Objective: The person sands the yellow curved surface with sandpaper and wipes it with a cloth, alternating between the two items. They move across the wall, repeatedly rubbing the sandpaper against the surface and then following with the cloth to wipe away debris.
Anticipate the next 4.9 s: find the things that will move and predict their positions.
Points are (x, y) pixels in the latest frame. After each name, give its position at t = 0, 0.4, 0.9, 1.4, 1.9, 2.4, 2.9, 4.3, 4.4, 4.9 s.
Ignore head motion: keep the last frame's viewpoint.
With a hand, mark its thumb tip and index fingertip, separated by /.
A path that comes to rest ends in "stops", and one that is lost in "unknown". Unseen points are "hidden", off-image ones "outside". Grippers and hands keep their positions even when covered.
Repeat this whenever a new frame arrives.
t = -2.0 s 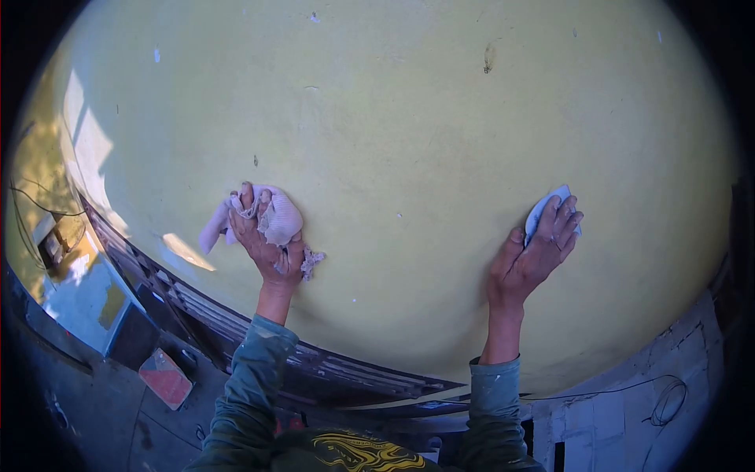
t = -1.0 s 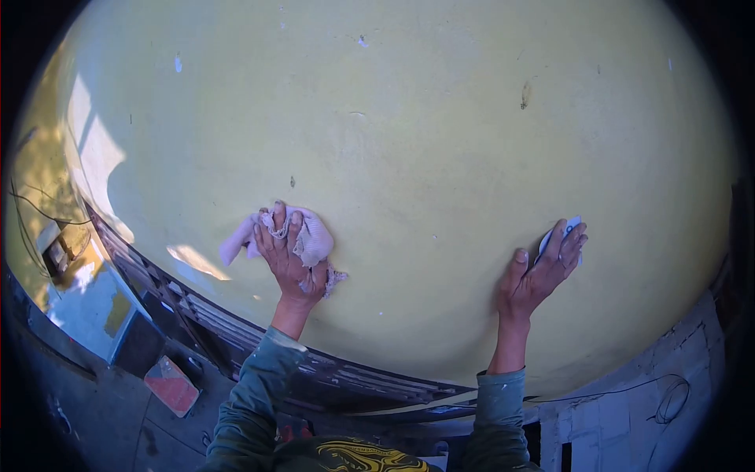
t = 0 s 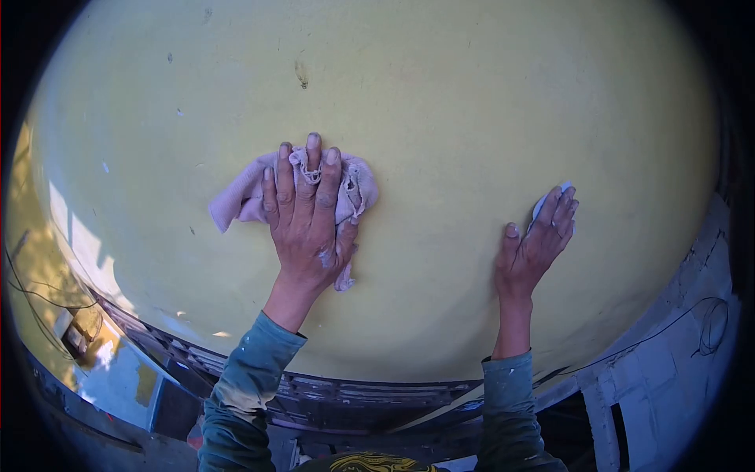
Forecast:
pink cloth rag: (309, 189) (374, 200) (445, 195) (489, 256) (505, 142) (519, 201) (412, 312) (328, 290) (286, 285) (216, 277)
light blue sandpaper piece: (551, 205) (550, 237) (583, 242) (611, 244) (619, 220) (616, 244) (585, 268) (513, 269) (528, 248) (486, 262)
left hand: (350, 205)/(330, 150) (407, 231)/(418, 180) (465, 239)/(498, 187) (491, 287)/(530, 258) (513, 198)/(554, 158) (520, 239)/(564, 205) (420, 336)/(451, 309) (350, 298)/(318, 272) (314, 290)/(280, 268) (236, 280)/(211, 262)
right hand: (502, 228)/(550, 195) (509, 255)/(548, 225) (549, 253)/(585, 230) (588, 246)/(614, 231) (588, 233)/(615, 210) (593, 250)/(617, 233) (558, 282)/(584, 259) (478, 289)/(494, 252) (481, 272)/(505, 233) (450, 285)/(476, 248)

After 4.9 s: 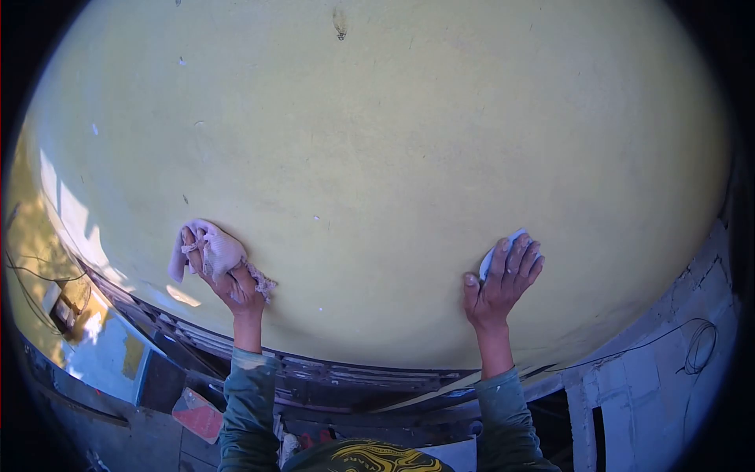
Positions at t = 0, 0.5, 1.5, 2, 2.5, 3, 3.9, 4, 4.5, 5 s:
pink cloth rag: (210, 251) (281, 275) (424, 56) (403, 289) (385, 305) (415, 271) (390, 318) (386, 318) (383, 319) (399, 305)
light blue sandpaper piece: (505, 255) (513, 228) (560, 233) (595, 210) (610, 219) (616, 223) (511, 263) (505, 287) (551, 277) (578, 272)
left hand: (233, 255)/(205, 235) (306, 291)/(291, 260) (448, 117)/(482, 55) (402, 316)/(435, 288) (391, 327)/(414, 305) (419, 295)/(449, 267) (398, 336)/(418, 314) (394, 337)/(415, 315) (391, 336)/(408, 316) (411, 325)/(427, 302)
right hand: (465, 276)/(497, 240) (468, 252)/(504, 216) (516, 247)/(556, 220) (559, 218)/(594, 193) (570, 228)/(604, 205) (578, 233)/(608, 211) (487, 277)/(500, 245) (475, 305)/(483, 276) (521, 286)/(546, 261) (543, 283)/(570, 261)

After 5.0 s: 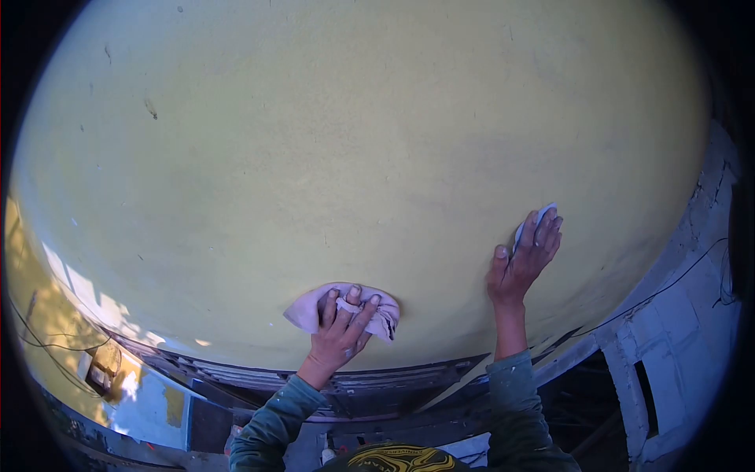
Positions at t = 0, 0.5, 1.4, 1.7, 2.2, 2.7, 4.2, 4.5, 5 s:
pink cloth rag: (348, 307) (396, 61) (262, 322) (237, 226) (425, 288) (343, 286) (398, 296) (397, 295) (530, 131)
light blue sandpaper piece: (536, 227) (577, 203) (580, 212) (529, 252) (589, 231) (585, 227) (567, 222) (593, 231) (605, 228)
left hand: (369, 324)/(373, 299) (427, 120)/(452, 57) (286, 330)/(261, 304) (274, 235)/(235, 201) (426, 317)/(455, 287) (365, 305)/(363, 273) (401, 322)/(426, 295) (402, 321)/(423, 294) (524, 171)/(541, 125)
right hand: (494, 250)/(522, 216) (536, 219)/(566, 191) (554, 221)/(580, 196) (497, 265)/(520, 235) (560, 236)/(586, 218) (548, 241)/(570, 216) (544, 239)/(566, 210) (561, 238)/(583, 217) (581, 233)/(601, 216)

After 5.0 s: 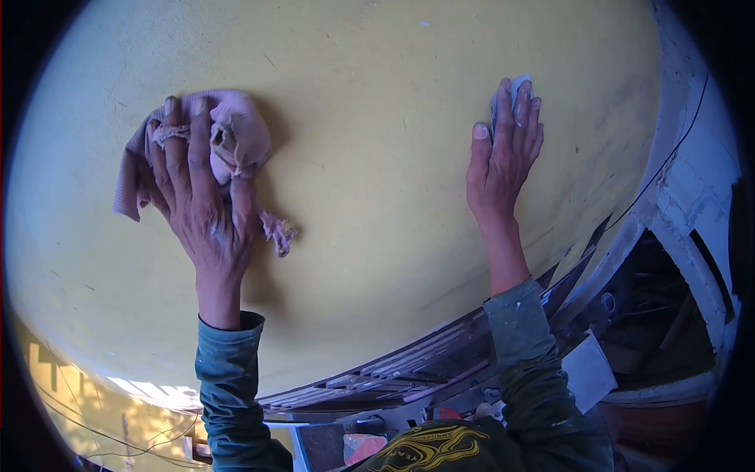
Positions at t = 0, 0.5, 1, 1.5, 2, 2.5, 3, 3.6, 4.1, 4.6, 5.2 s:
pink cloth rag: (198, 144) (383, 272) (403, 265) (330, 126) (335, 94) (334, 97) (469, 60) (470, 247) (439, 270) (364, 309) (358, 293)
light blue sandpaper piece: (511, 105) (493, 83) (482, 143) (472, 180) (507, 153) (520, 138) (574, 125) (587, 108) (566, 140) (503, 166) (549, 285)
left hand: (245, 168)/(213, 116) (389, 302)/(413, 265) (398, 296)/(424, 265) (360, 179)/(375, 115) (354, 147)/(376, 77) (343, 145)/(368, 73) (484, 114)/(509, 65) (454, 282)/(483, 251) (426, 300)/(453, 270) (375, 332)/(380, 306) (376, 306)/(376, 277)
right hand: (470, 136)/(494, 92) (456, 128)/(479, 79) (457, 178)/(482, 136) (457, 202)/(482, 160) (481, 172)/(503, 128) (495, 159)/(512, 117) (547, 133)/(568, 107) (559, 114)/(581, 92) (537, 154)/(560, 129) (484, 193)/(506, 158) (553, 287)/(553, 278)

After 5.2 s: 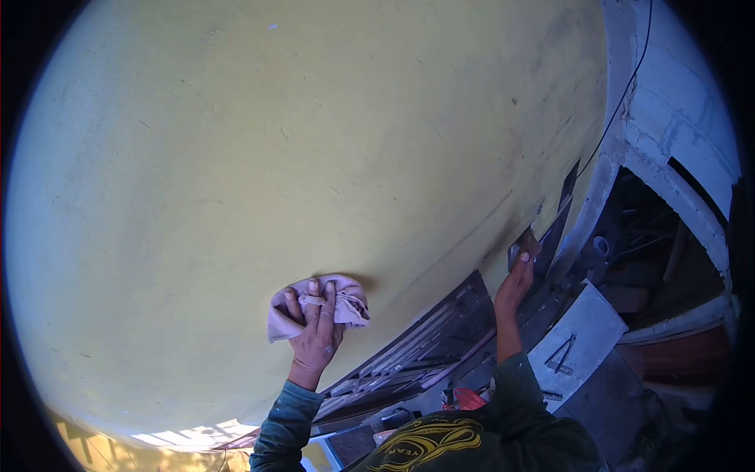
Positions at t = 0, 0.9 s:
pink cloth rag: (317, 304) (460, 218)
light blue sandpaper piece: (521, 250) (571, 296)
left hand: (341, 312)/(330, 285) (452, 247)/(468, 218)
right hand: (526, 253)/(525, 242) (575, 301)/(576, 296)

